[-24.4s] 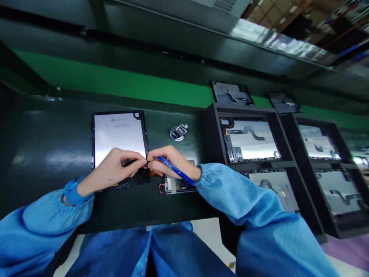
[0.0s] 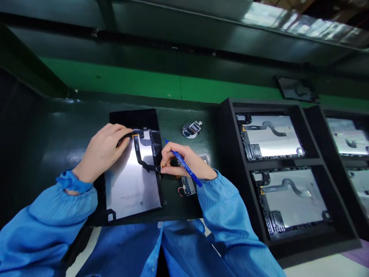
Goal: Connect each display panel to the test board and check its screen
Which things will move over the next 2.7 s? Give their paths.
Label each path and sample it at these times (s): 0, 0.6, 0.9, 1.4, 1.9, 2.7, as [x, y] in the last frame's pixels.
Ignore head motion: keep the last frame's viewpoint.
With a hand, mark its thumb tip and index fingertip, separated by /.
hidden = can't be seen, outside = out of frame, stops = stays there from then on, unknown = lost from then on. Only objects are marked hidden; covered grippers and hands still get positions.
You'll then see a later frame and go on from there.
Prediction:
left hand: [128, 137]/[132, 133] [155, 155]/[157, 160] [156, 162]/[157, 165] [157, 162]/[156, 165] [157, 166]/[151, 174] [157, 170]/[154, 175]
right hand: [160, 174]/[167, 162] [160, 165]/[171, 157] [157, 165]/[172, 157] [156, 161]/[173, 156] [155, 166]/[172, 160] [157, 170]/[170, 166]

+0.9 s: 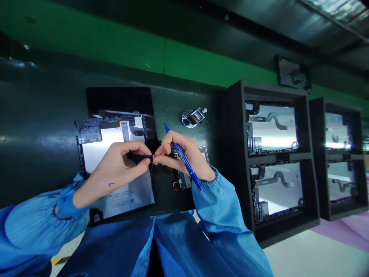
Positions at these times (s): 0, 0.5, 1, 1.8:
blue pen: [183, 158] [184, 158] [182, 161] [176, 164]
left hand: [150, 158]/[152, 162] [152, 158]/[150, 161] [152, 163]/[144, 173] [151, 167]/[148, 171]
right hand: [152, 164]/[170, 153] [151, 161]/[171, 151] [150, 166]/[171, 156] [152, 168]/[168, 164]

